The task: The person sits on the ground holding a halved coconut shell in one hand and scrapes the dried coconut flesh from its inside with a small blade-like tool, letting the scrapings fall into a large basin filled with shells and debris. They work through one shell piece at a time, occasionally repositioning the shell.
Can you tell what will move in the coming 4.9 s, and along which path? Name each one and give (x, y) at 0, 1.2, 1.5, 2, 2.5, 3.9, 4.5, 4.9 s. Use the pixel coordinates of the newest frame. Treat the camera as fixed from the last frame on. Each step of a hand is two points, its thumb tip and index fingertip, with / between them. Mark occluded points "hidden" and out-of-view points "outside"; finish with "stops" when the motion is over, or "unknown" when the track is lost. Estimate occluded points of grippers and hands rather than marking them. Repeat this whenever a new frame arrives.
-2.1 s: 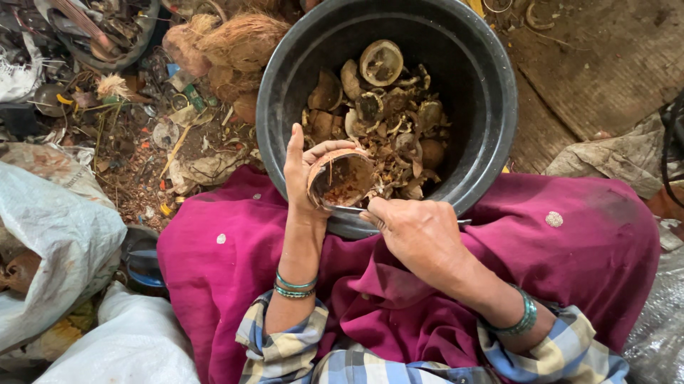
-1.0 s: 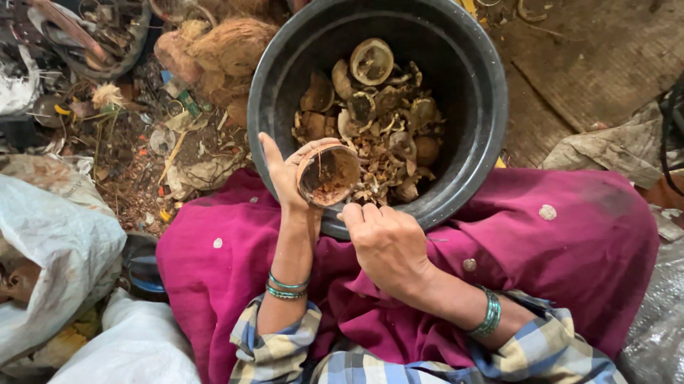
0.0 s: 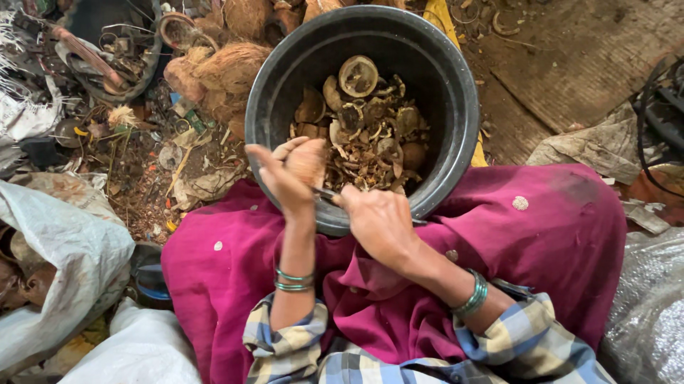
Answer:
halved coconut shell: (307, 163) (319, 177) (309, 167) (308, 159) (307, 167) (304, 156) (308, 151) (291, 156)
thin metal scraping blade: (336, 197) hidden hidden (335, 184) (340, 195) (323, 189) (339, 180) (344, 179)
left hand: (247, 145)/(310, 134) (255, 134)/(326, 141) (237, 141)/(307, 132) (240, 138)/(307, 128) (243, 138)/(307, 123) (224, 140)/(294, 121) (246, 138)/(301, 121) (234, 129)/(283, 113)
right hand: (339, 200)/(353, 205) (340, 215)/(343, 211) (340, 206)/(339, 204) (343, 191)/(346, 193) (356, 200)/(352, 200) (338, 192)/(336, 194) (343, 180)/(344, 181) (351, 187)/(356, 187)

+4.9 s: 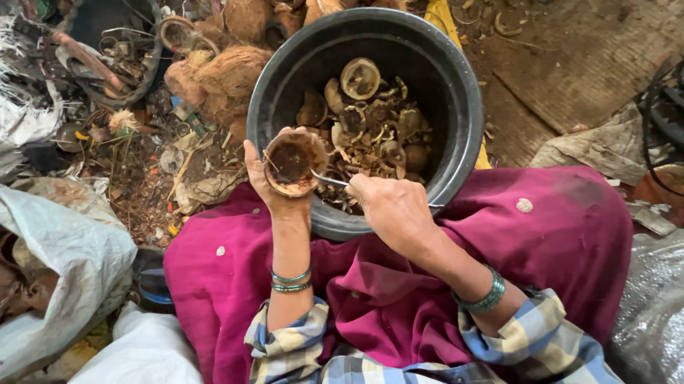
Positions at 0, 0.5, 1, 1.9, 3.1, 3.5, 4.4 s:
halved coconut shell: (294, 162) (304, 172) (316, 185) (313, 169) (306, 173) stops
thin metal scraping blade: (347, 185) (346, 205) (332, 222) (333, 187) (323, 209) (328, 200) (347, 196)
left hand: (236, 135)/(286, 119) (237, 139)/(296, 132) (253, 140)/(317, 143) (240, 147)/(301, 133) (234, 144)/(300, 134) (225, 150)/(296, 131) (245, 139)/(306, 129)
right hand: (355, 193)/(359, 192) (361, 213)/(352, 204) (344, 228)/(345, 211) (345, 196)/(347, 197) (338, 216)/(338, 212) (344, 210)/(343, 207) (359, 201)/(357, 200)

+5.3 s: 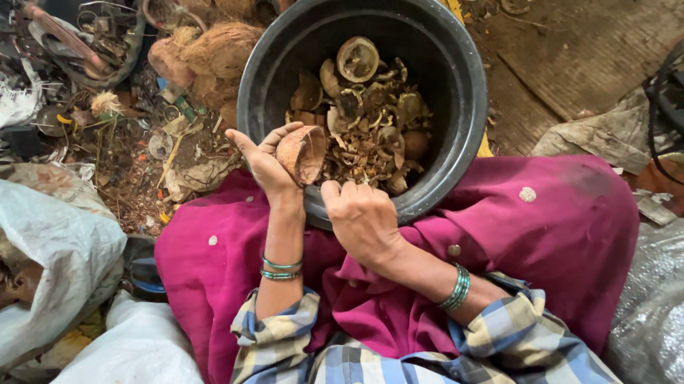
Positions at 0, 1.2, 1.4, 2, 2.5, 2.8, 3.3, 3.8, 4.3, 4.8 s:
halved coconut shell: (302, 155) (299, 150) (298, 152) (309, 159) (309, 158) (309, 158) (311, 161) (306, 159) (323, 161) (312, 136)
thin metal scraping blade: hidden (338, 157) (353, 160) (362, 159) (329, 187) (335, 180) (338, 185) (356, 171) (377, 160) (369, 160)
left hand: (220, 125)/(301, 116) (214, 130)/(290, 110) (226, 128)/(292, 107) (228, 121)/(303, 113) (226, 123)/(304, 116) (224, 125)/(300, 117) (230, 124)/(306, 121) (231, 131)/(303, 123) (276, 155)/(321, 132) (255, 113)/(305, 101)
right hand: (336, 199)/(339, 198) (341, 162)/(354, 169) (352, 163)/(366, 167) (362, 163)/(380, 168) (327, 192)/(348, 196) (346, 181)/(350, 181) (336, 187)/(356, 191) (355, 174)/(365, 177) (384, 165)/(393, 170) (377, 168)/(375, 158)

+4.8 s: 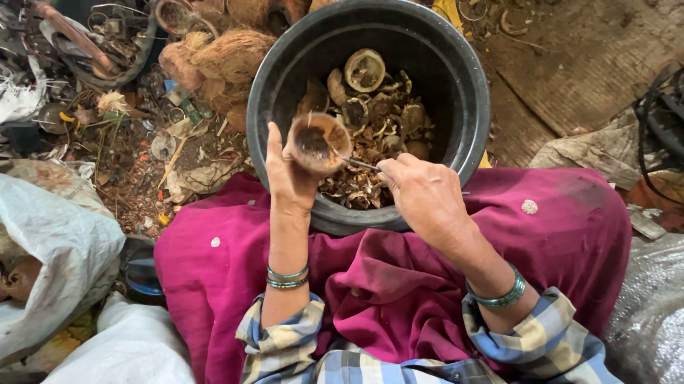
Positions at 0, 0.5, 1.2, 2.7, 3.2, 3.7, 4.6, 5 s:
halved coconut shell: (320, 144) (317, 167) (325, 179) (321, 181) (311, 162) (321, 155) (328, 174) (319, 162)
thin metal scraping blade: (375, 169) (346, 198) (350, 214) (341, 215) (329, 197) (345, 184) (338, 193) (335, 198)
left hand: (265, 119)/(314, 110) (251, 127)/(326, 129) (262, 129)/(329, 145) (247, 138)/(320, 144) (235, 144)/(303, 130) (279, 141)/(316, 132) (264, 124)/(336, 140) (243, 129)/(317, 126)
right hand: (383, 177)/(381, 167) (359, 209)/(351, 203) (367, 219)/(368, 218) (355, 222)/(358, 221) (347, 205)/(347, 205) (357, 192)/(358, 195) (351, 217)/(354, 218) (352, 204)/(351, 203)

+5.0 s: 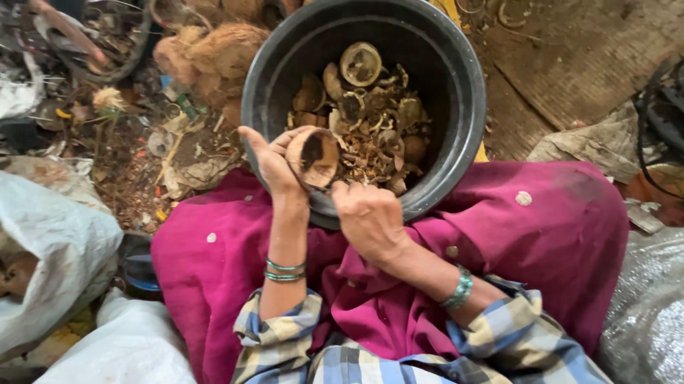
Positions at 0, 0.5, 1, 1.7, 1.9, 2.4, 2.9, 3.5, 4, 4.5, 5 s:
halved coconut shell: (313, 157) (318, 174) (321, 166) (310, 156) (316, 152) (322, 145) (341, 151) (337, 160) (336, 172) (331, 149) (305, 170)
thin metal scraping blade: (329, 192) hidden hidden (363, 162) (370, 162) (373, 143) (372, 145) (378, 140) (377, 146) (371, 137) (351, 165)
left hand: (237, 123)/(312, 120) (265, 133)/(320, 136) (278, 129)/(320, 135) (254, 124)/(299, 120) (255, 119)/(302, 116) (299, 130)/(319, 117) (350, 156)/(339, 121) (337, 172)/(338, 127) (281, 134)/(339, 120) (274, 144)/(315, 112) (245, 147)/(293, 135)
right hand: (346, 199)/(346, 197) (357, 198)/(351, 190) (354, 200)/(352, 200) (366, 171)/(373, 161) (369, 168)/(374, 152) (390, 156)/(382, 142) (387, 167)/(387, 146) (394, 150)/(386, 143) (363, 153)/(371, 134) (361, 151)/(364, 155) (361, 170)/(360, 168)

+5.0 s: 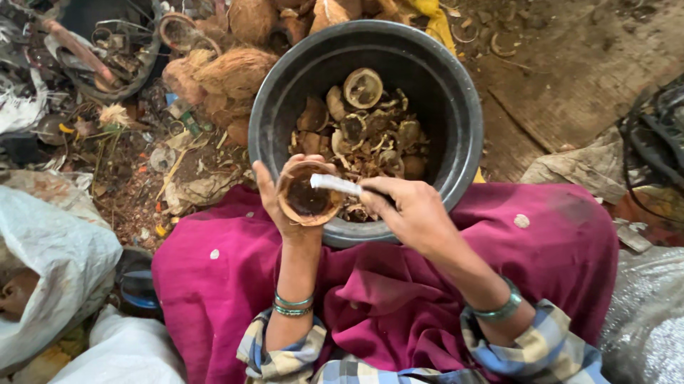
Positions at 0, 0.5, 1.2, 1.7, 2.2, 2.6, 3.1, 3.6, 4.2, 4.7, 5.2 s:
halved coconut shell: (310, 193) (326, 205) (316, 186) (316, 195) (322, 201) (315, 189) (315, 186) (312, 187) (324, 206) (316, 182) (318, 175)
thin metal scraping blade: (356, 190) (352, 229) (344, 223) (345, 228) (338, 234) (339, 223) (338, 220) (357, 199) (343, 236) (334, 215) (342, 212)
left hand: (252, 169)/(300, 160) (277, 159)/(331, 172) (254, 163)/(310, 157) (259, 153)/(319, 158) (260, 160)/(326, 169) (247, 165)/(313, 159) (243, 159)/(310, 152) (242, 152)/(311, 149) (278, 142)/(341, 174) (247, 142)/(321, 145) (265, 135)/(324, 137)
right hand: (366, 195)/(364, 192) (365, 249)/(362, 240) (359, 236)/(354, 230) (357, 231)/(357, 231) (342, 242)/(354, 245) (354, 232)/(355, 232) (351, 227)/(356, 228) (370, 207)/(371, 207) (355, 240)/(359, 239) (348, 225)/(347, 222) (350, 212)/(350, 211)

